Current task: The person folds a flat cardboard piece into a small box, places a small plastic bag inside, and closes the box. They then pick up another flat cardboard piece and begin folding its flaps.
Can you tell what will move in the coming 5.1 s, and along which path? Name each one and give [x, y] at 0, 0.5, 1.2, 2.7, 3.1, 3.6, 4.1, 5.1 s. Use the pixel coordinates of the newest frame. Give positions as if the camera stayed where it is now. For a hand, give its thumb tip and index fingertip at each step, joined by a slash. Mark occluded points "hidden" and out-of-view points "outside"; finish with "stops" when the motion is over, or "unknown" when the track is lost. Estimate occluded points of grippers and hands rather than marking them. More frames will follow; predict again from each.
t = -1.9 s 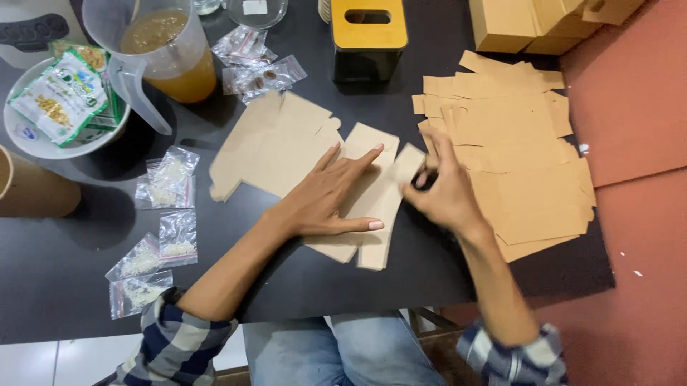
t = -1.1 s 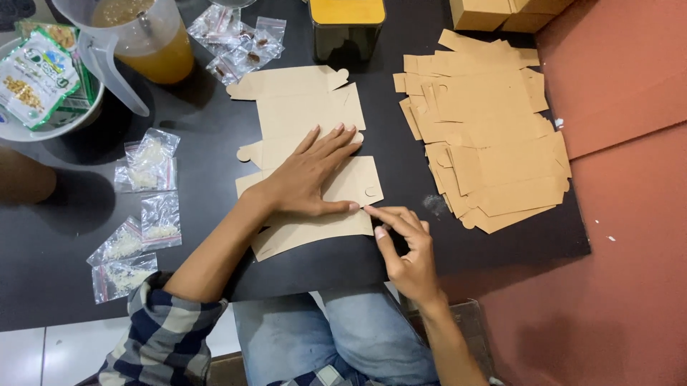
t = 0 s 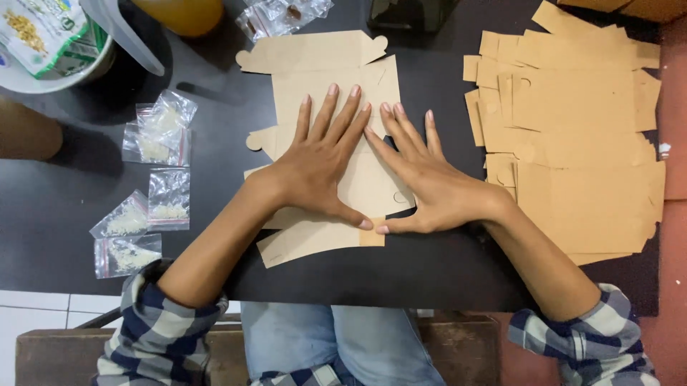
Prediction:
left hand: [373, 228]/[370, 103] [373, 228]/[370, 106] [374, 229]/[370, 104] [373, 229]/[371, 104] [372, 230]/[371, 104] [373, 229]/[371, 104] [333, 199]/[321, 142] [284, 258]/[265, 238]
right hand: [371, 233]/[363, 124] [370, 246]/[363, 124] [375, 223]/[365, 126] [373, 238]/[365, 125] [370, 250]/[365, 124] [374, 226]/[365, 126] [378, 245]/[365, 131] [382, 220]/[329, 204]

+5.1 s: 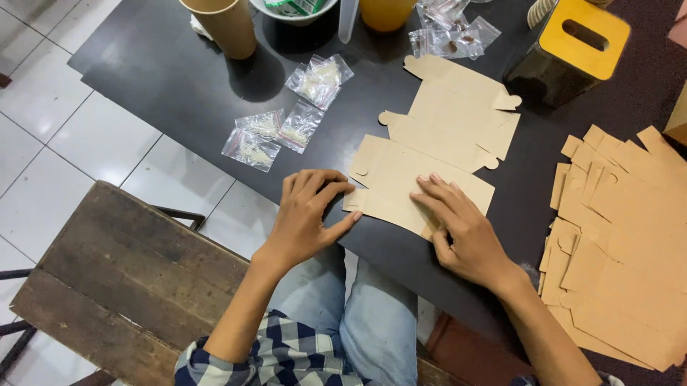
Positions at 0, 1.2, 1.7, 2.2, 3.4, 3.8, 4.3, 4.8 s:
left hand: [357, 214]/[352, 190] [390, 213]/[402, 177] [391, 229]/[408, 176] [394, 208]/[407, 170] [395, 227]/[409, 169] [398, 221]/[408, 170] [398, 212]/[408, 171] [396, 226]/[408, 170]
right hand: [444, 228]/[410, 192] [435, 227]/[400, 219] stops

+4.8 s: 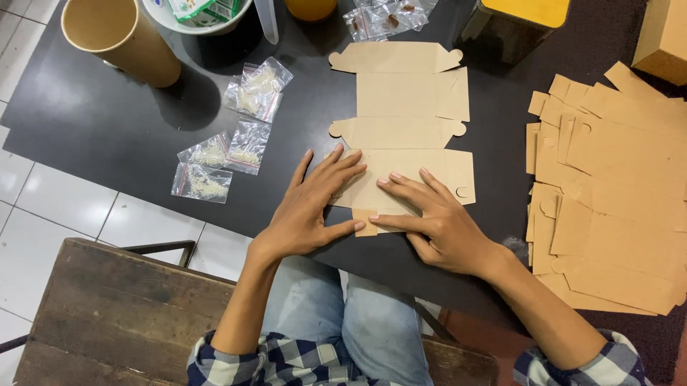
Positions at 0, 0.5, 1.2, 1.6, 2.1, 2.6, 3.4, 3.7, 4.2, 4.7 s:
flat beige cardboard box blank: [401, 139] [402, 140] [402, 140] [402, 140] [402, 140] [402, 140] [402, 141] [402, 142] [404, 136] [398, 126]
left hand: [368, 230]/[368, 169] [367, 217]/[367, 168] [370, 235]/[370, 174] [368, 218]/[370, 175] [370, 242]/[371, 175] [367, 213]/[368, 174] [367, 219]/[376, 197] [351, 234]/[364, 216] [351, 208]/[340, 206] [386, 209]/[371, 194]
right hand: [406, 221]/[372, 221] [406, 221]/[373, 222] [408, 221]/[374, 221] [407, 222]/[373, 222] [409, 222]/[373, 222] [408, 223]/[373, 222] [453, 216]/[420, 206] [450, 214]/[440, 212] [462, 196]/[464, 188] [440, 196]/[459, 194]

